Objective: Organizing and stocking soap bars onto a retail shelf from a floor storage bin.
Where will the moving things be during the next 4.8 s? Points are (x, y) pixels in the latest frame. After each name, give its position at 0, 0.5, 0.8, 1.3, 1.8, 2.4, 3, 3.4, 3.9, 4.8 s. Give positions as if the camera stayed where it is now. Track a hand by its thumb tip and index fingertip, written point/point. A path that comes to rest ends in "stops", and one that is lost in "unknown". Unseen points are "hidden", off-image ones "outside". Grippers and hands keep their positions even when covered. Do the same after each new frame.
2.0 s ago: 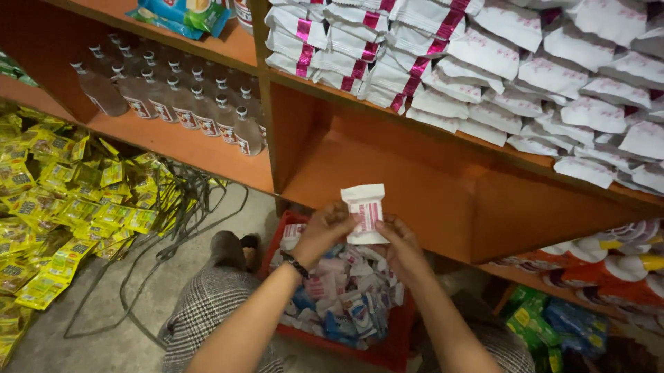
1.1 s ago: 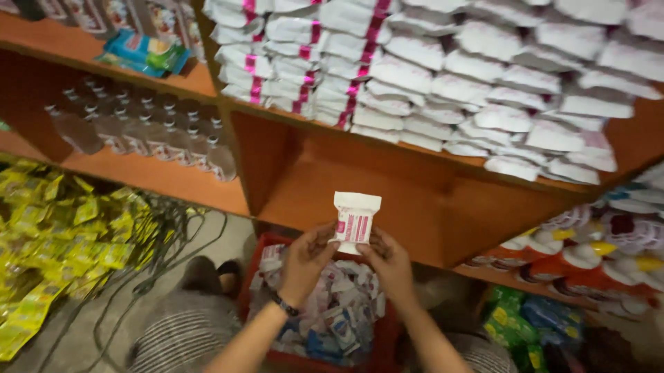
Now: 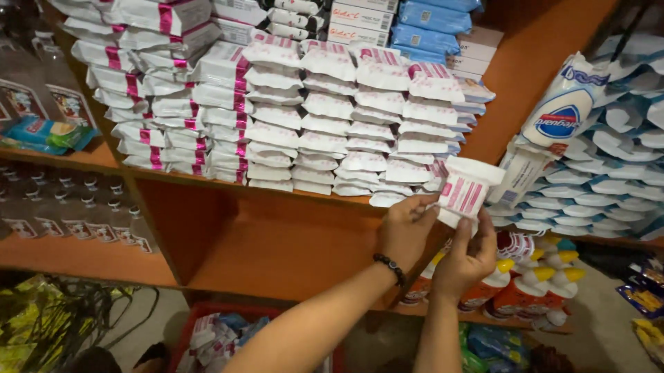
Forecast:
white and pink soap packet: (466, 193) (454, 178) (458, 170) (454, 168) (447, 175) hidden hidden hidden hidden hidden
white and pink soap packet: (205, 328) (205, 328) (205, 328) (205, 328) (205, 328) (205, 328) (205, 328) (205, 328) (209, 337) (218, 319)
left hand: (437, 209)/(437, 201) (436, 192)/(437, 182) (442, 192)/(448, 178) (446, 195)/(441, 169) (375, 241)/(375, 210) (189, 348)/(188, 334) outside outside (214, 360)/(207, 349) (226, 324)/(217, 322)
right hand: (466, 222)/(480, 211) (469, 210)/(480, 199) (455, 205)/(471, 184) (438, 202)/(464, 181) (438, 230)/(444, 231) (280, 319)/(286, 307) (265, 366)/(265, 362) (239, 364)/(234, 355) (229, 361)/(226, 344) (253, 342)/(250, 338)

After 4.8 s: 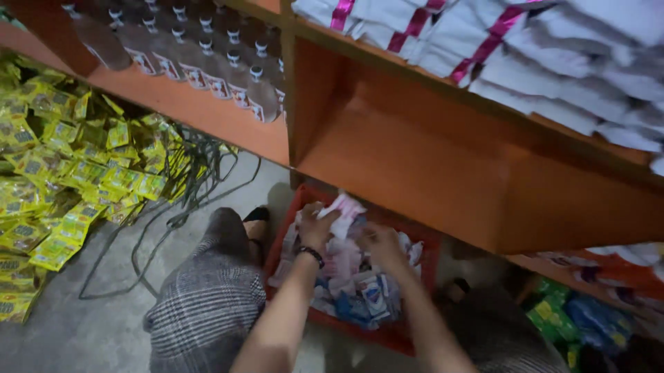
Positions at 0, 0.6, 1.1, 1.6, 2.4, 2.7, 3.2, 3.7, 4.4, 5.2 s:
white and pink soap packet: (343, 211) (404, 241) (415, 249) (397, 243) (399, 235) (410, 243) (416, 240) (416, 241) (418, 226) (535, 222)
left hand: (336, 213)/(323, 207) (394, 232)/(395, 221) (392, 229)/(398, 228) (379, 210)/(373, 232) (385, 217)/(382, 208) (397, 228)/(394, 218) (393, 231)/(397, 217) (396, 246)/(405, 221) (383, 229)/(390, 214) (471, 238)/(478, 215)
right hand: (360, 236)/(356, 231) (422, 220)/(408, 227) (431, 221)/(411, 231) (415, 224)/(406, 223) (395, 238)/(394, 217) (421, 215)/(401, 215) (429, 215)/(408, 228) (437, 216)/(414, 220) (403, 237)/(415, 208) (500, 239)/(505, 229)

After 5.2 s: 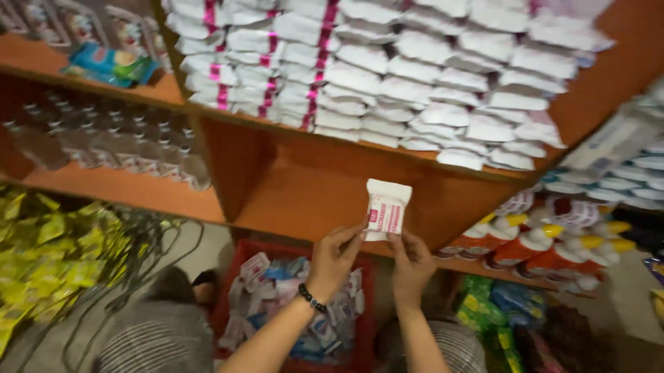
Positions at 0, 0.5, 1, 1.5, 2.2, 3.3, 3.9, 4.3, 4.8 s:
white and pink soap packet: (386, 211) (497, 204) (565, 143) (552, 120) (551, 116) hidden hidden hidden hidden
left hand: (362, 236)/(365, 219) (458, 220)/(468, 203) (524, 165)/(538, 145) (519, 137)/(530, 117) (531, 152)/(540, 122) (299, 256)/(300, 249) (243, 278)/(240, 274) (242, 284)/(238, 284) (259, 280)/(261, 287)
right hand: (394, 238)/(398, 230) (488, 234)/(493, 238) (580, 173)/(585, 174) (574, 137)/(580, 133) (573, 133)/(571, 119) (359, 249)/(363, 246) (312, 272)/(314, 277) (291, 274)/(289, 274) (296, 270)/(293, 260)

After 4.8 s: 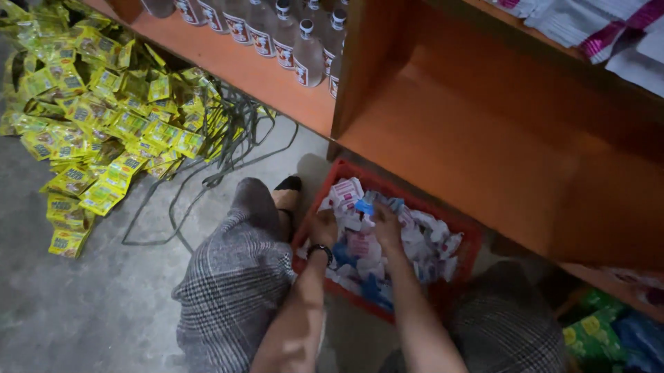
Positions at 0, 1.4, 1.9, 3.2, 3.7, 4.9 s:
white and pink soap packet: (347, 194) (338, 198) (342, 202) (450, 251) (494, 260) (479, 272)
left hand: (332, 211)/(332, 218) (345, 219)/(328, 208) (344, 224)/(338, 219) (424, 227)/(434, 208) (436, 238)/(443, 218) (428, 244)/(431, 226)
right hand: (374, 214)/(374, 203) (350, 216)/(351, 201) (356, 212)/(357, 209) (456, 241)/(442, 236) (489, 227)/(477, 226) (481, 227)/(461, 233)

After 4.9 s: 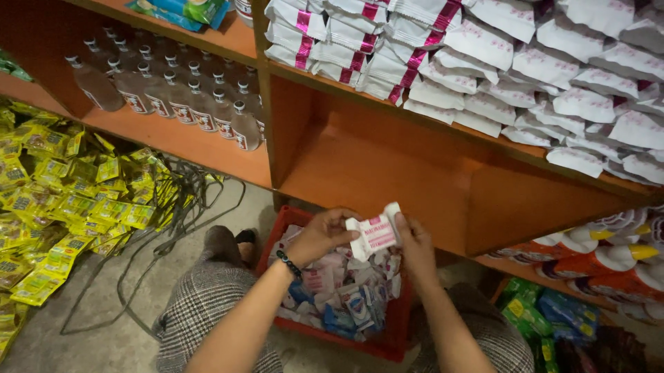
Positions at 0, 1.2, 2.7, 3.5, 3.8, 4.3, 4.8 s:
white and pink soap packet: (376, 231) (368, 214) outside outside outside outside hidden
left hand: (359, 235)/(361, 223) (360, 233)/(361, 216) outside outside outside outside (416, 218)/(419, 204)
right hand: (398, 218)/(389, 228) (377, 239)/(370, 244) outside outside outside outside (499, 234)/(499, 237)

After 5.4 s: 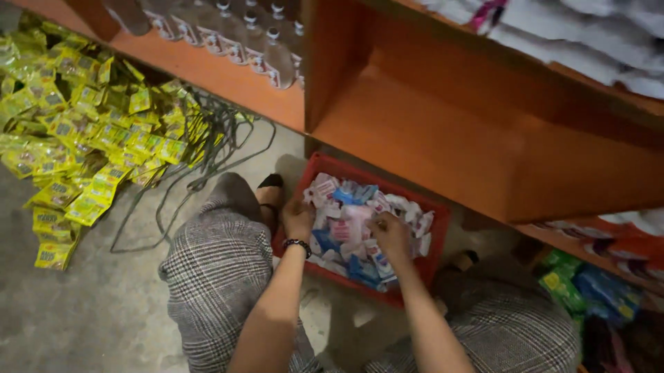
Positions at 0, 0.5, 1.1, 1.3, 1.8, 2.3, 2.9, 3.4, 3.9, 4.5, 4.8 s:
white and pink soap packet: (324, 188) (324, 188) (330, 192) (331, 196) (321, 205) (338, 207) (433, 211) (460, 230) (493, 233) (633, 214) outside
left hand: (307, 203)/(307, 198) (302, 211)/(298, 212) (320, 220)/(320, 219) (322, 217)/(325, 220) (321, 224)/(322, 228) (336, 215)/(330, 212) (416, 212)/(413, 213) (446, 219)/(435, 236) (475, 223)/(461, 220) (583, 236)/(580, 216) outside
right hand: (368, 222)/(370, 222) (340, 220)/(345, 218) (339, 203)/(339, 182) (343, 204)/(337, 183) (325, 204)/(328, 198) (345, 216)/(351, 217) (455, 202)/(445, 203) (486, 202)/(458, 211) (516, 207)/(485, 213) (597, 241)/(639, 211) outside

